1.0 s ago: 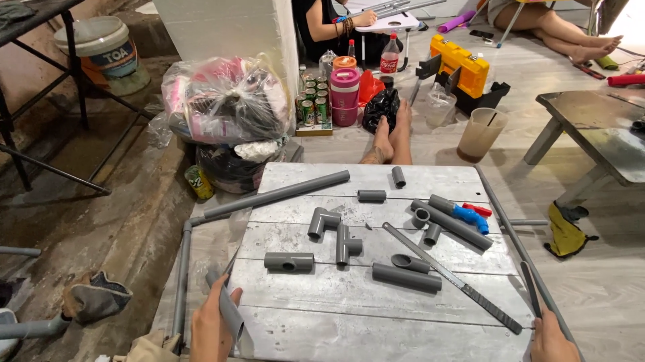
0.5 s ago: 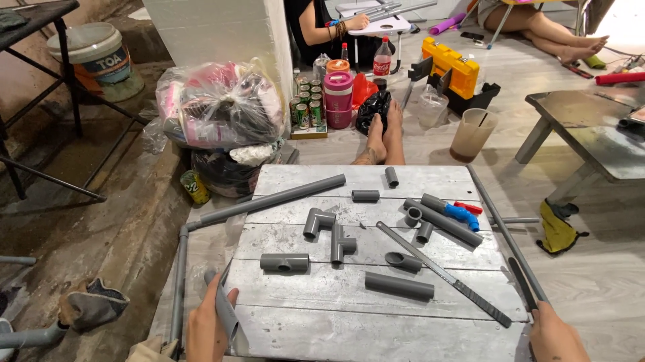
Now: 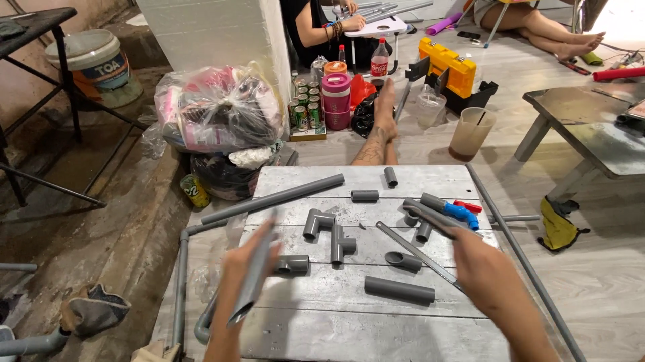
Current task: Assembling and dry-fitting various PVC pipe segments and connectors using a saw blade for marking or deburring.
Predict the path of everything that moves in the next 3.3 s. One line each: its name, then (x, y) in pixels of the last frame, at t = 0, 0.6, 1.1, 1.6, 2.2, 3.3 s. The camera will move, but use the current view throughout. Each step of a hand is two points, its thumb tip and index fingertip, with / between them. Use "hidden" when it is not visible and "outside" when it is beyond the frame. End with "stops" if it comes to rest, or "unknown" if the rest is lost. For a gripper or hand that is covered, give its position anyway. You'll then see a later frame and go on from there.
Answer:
gray PVC pipe with angled cut ends: (254, 276) (344, 251) (348, 261) (341, 238) (334, 236) (332, 239)
dark flat metal file: (433, 217) (399, 222) (393, 225) (396, 210) (374, 216) (373, 223)
left hand: (279, 249)/(273, 220) (378, 246)/(386, 223) (382, 254)/(389, 230) (365, 233)/(370, 211) (359, 222)/(357, 202) (363, 228)/(366, 214)
right hand: (458, 250)/(453, 244) (391, 241)/(394, 223) (391, 239)/(391, 225) (407, 222)/(395, 200) (386, 236)/(377, 213) (379, 246)/(371, 223)

